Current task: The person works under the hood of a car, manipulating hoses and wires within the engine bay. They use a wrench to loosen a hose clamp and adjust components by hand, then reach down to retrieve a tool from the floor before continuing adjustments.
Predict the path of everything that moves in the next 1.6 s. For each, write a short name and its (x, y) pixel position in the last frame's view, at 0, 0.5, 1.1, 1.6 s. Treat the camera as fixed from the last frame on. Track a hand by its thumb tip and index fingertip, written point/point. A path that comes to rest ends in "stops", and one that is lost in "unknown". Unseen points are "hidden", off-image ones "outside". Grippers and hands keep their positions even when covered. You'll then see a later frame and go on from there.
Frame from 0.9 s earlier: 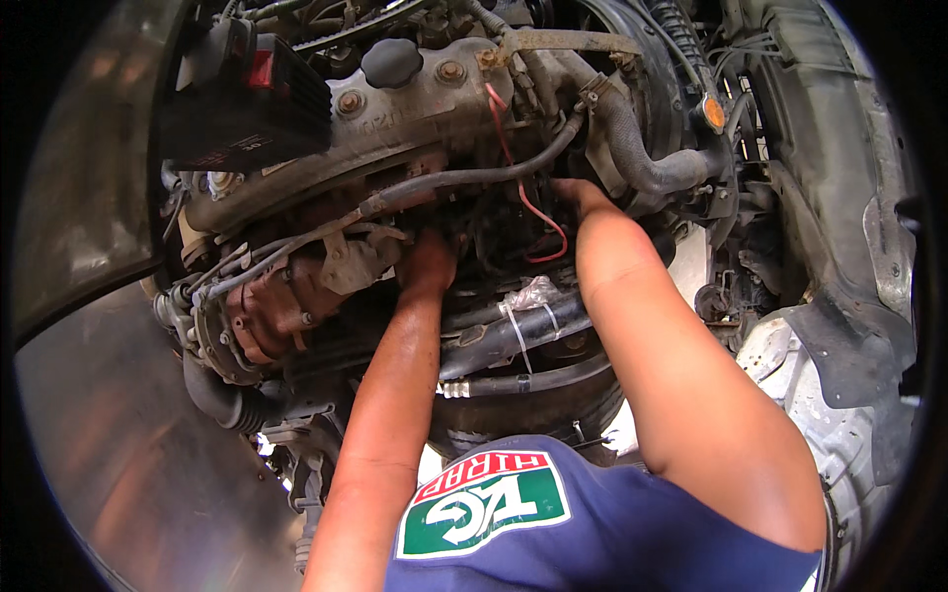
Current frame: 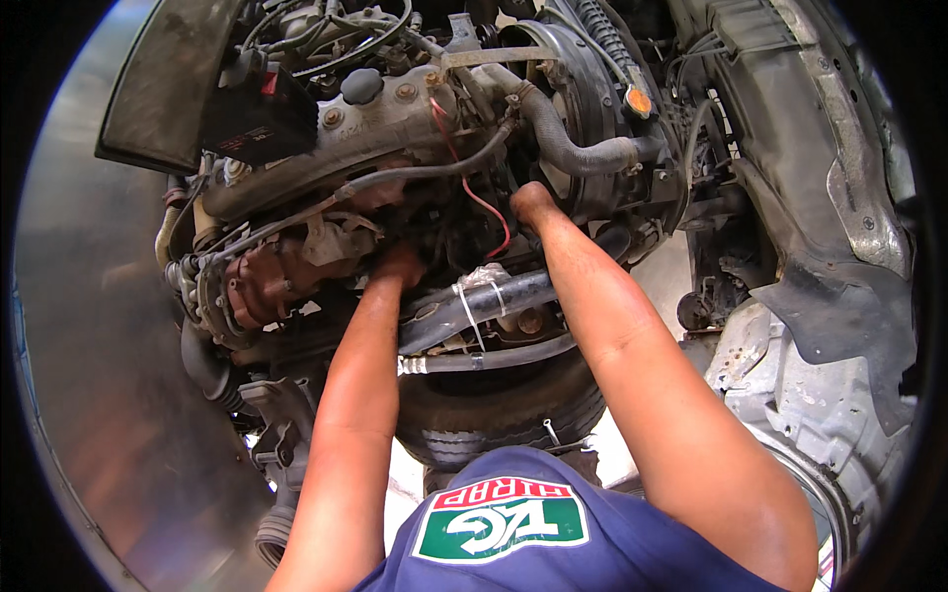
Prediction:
small metal wrench: hidden (505, 215) (498, 190) (494, 187)
right hand: (515, 204)/(519, 205) (507, 216)/(511, 215) (489, 188)/(503, 196) (490, 188)/(493, 196)

